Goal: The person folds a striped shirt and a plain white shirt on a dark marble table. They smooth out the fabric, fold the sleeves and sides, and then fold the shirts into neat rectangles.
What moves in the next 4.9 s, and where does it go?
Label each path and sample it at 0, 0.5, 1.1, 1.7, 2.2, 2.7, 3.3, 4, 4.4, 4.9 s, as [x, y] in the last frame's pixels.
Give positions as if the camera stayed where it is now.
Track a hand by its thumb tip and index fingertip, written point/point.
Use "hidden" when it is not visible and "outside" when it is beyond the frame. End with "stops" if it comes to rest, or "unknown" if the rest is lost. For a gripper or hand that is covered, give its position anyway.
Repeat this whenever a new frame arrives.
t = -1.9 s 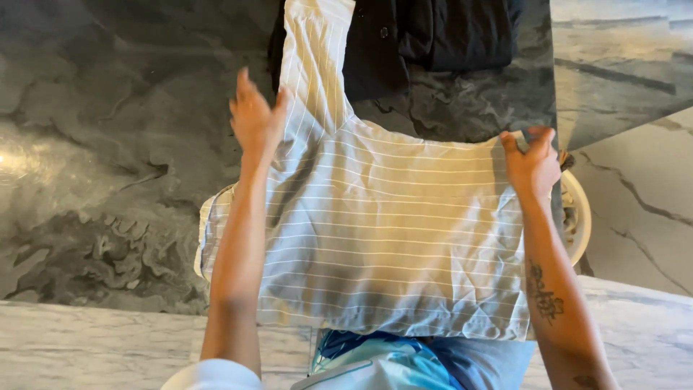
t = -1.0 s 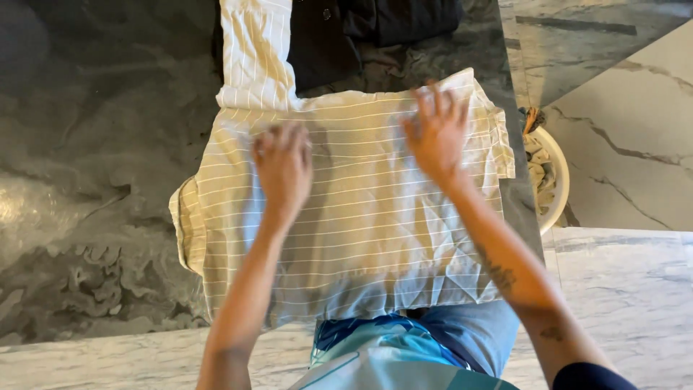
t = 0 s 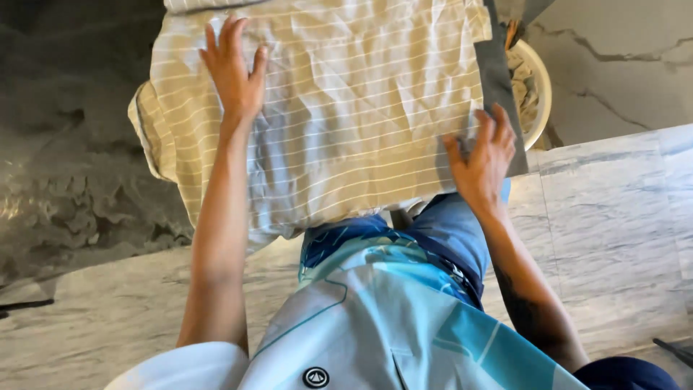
beige striped shirt: [325, 108] [320, 129] [319, 152] [312, 136] [304, 144] [266, 71] [317, 132] [316, 114] [312, 112] [312, 100]
left hand: [261, 53]/[244, 26] [250, 190]/[234, 171] [343, 240]/[305, 211] [257, 265]/[241, 249] [142, 214]/[169, 220] outside [245, 255]/[245, 271] [375, 106]/[382, 102] [442, 55]/[473, 45] [453, 58]/[469, 47]
right hand: [451, 136]/[478, 114] [423, 209]/[434, 185] [447, 161]/[445, 171] [457, 154]/[497, 153] [494, 108]/[487, 118] outside [488, 160]/[509, 150] [484, 122]/[501, 116] [477, 96]/[481, 97] [478, 82]/[487, 93]

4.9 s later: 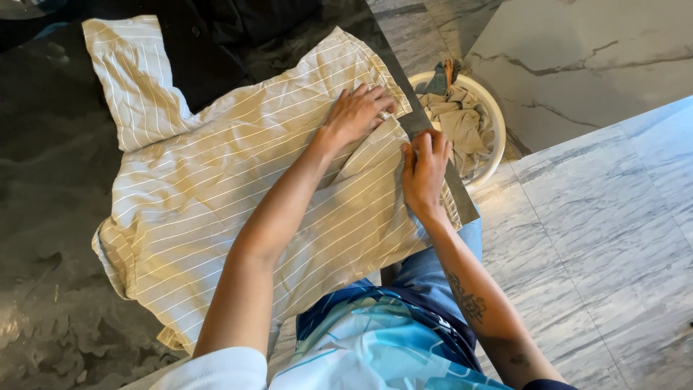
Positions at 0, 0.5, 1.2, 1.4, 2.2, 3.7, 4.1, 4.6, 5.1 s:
beige striped shirt: [260, 190] [258, 194] [294, 192] [297, 188] [303, 187] [307, 196] [287, 197] stops
left hand: [382, 121]/[393, 110] [359, 79]/[386, 61] [352, 37]/[347, 47] [338, 29]/[332, 42] [342, 34]/[342, 43] [342, 80]/[352, 66] [182, 162]/[198, 136] [184, 150]/[168, 135] [242, 187]/[216, 162]
right hand: [403, 143]/[414, 151] [413, 151]/[416, 153] [416, 147]/[417, 146] [411, 145]/[417, 144] [392, 132]/[405, 123] [417, 128]/[415, 118] [341, 98]/[347, 65] [344, 95]/[344, 63] [335, 146]/[334, 106]

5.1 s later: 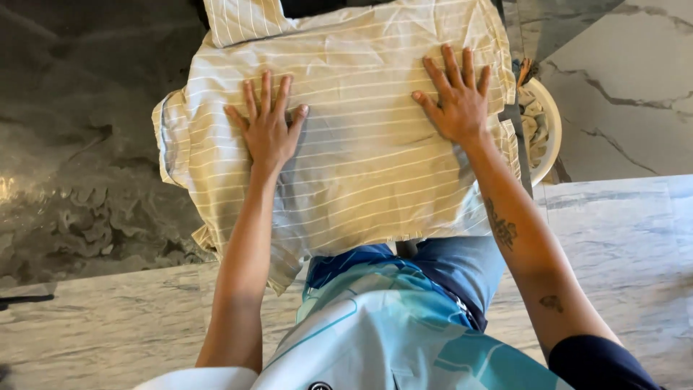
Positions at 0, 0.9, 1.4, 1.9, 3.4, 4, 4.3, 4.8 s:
left hand: [307, 108]/[288, 75] [308, 107]/[291, 79] [290, 100]/[271, 74] [426, 94]/[442, 86] [501, 80]/[520, 69] [307, 88]/[303, 69] [148, 139]/[150, 146] [147, 129]/[154, 138]
right hand: [416, 93]/[426, 52] [495, 112]/[507, 107] [511, 109]/[525, 96] [514, 137]/[538, 124] [513, 153]/[517, 152] [460, 115]/[469, 90] [435, 90]/[450, 60] [438, 91]/[453, 55]

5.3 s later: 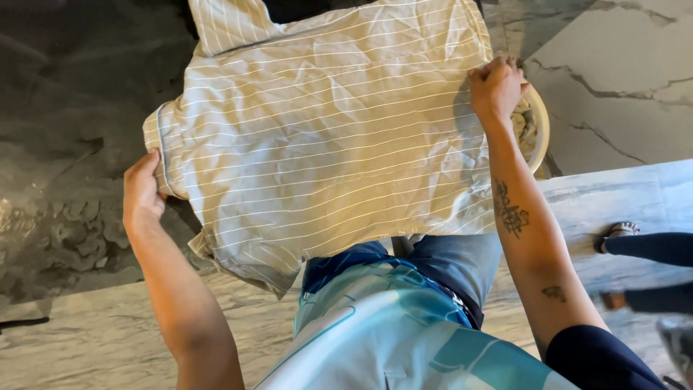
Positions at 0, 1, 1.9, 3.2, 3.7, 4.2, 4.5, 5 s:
beige striped shirt: [336, 130] [340, 134] [341, 128] [346, 126] [349, 131] [342, 131] [332, 140] [329, 144]
left hand: [155, 150]/[164, 155] [157, 118]/[157, 140] [237, 136]/[233, 129] [294, 164]/[271, 141] [283, 176]/[264, 150] [221, 276]/[220, 275] [260, 285]/[256, 267] [255, 308]/[260, 309]
right hand: [477, 73]/[481, 82] [496, 65]/[500, 72] [525, 108]/[526, 109] [442, 154]/[459, 127] [473, 149]/[489, 119] [486, 147]/[503, 119] [343, 188]/[329, 158] [244, 240]/[223, 204]

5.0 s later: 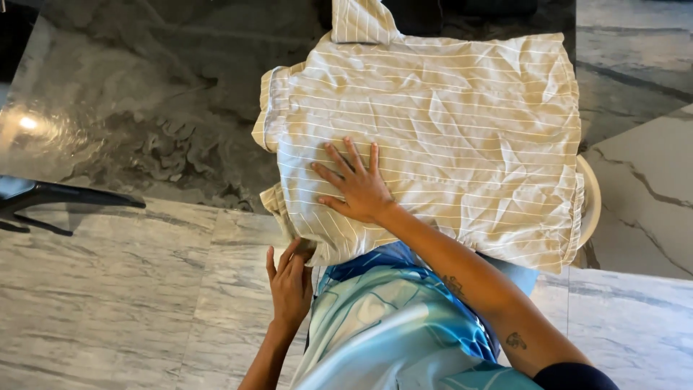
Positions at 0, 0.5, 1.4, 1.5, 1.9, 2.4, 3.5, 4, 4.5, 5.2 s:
left hand: [304, 264]/[307, 267] [309, 247]/[303, 255] [322, 265]/[325, 244] [331, 257]/[333, 232] [328, 254]/[332, 246] [323, 236]/[327, 237] [341, 254]/[322, 219] [305, 238]/[272, 203] [308, 228]/[312, 222] [302, 255]/[320, 240]
right hand: [317, 200]/[311, 163] [318, 200]/[311, 162] [316, 198]/[310, 161] [317, 198]/[310, 161] [317, 197]/[311, 160] [322, 187]/[320, 152] [555, 274]/[551, 239] [595, 247]/[583, 224] [592, 246]/[596, 239] [587, 257]/[591, 247]

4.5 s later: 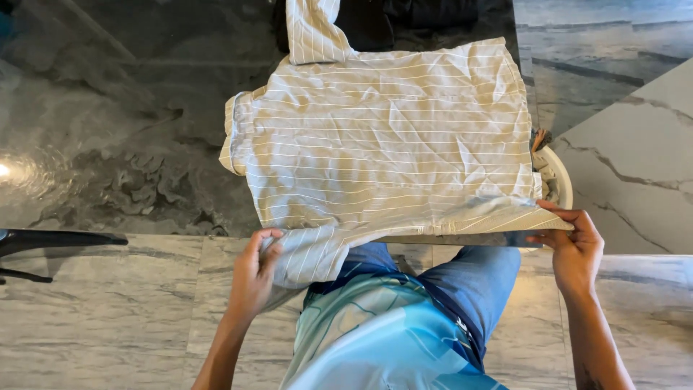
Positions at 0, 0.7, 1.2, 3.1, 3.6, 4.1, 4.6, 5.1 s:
beige striped shirt: [384, 146] [381, 144] [384, 114] [357, 110] [352, 105] [352, 97] [390, 111] [389, 111]
left hand: [278, 246]/[283, 239] [274, 273]/[292, 255] [242, 115]/[255, 115] [314, 152]/[310, 146] [326, 163]/[306, 133] [326, 160]/[300, 134] [326, 150]/[333, 122] [322, 151]/[329, 142]
right hand: [550, 231]/[552, 224] [548, 243]/[550, 232] [522, 124]/[525, 129] [317, 57]/[312, 39] unknown

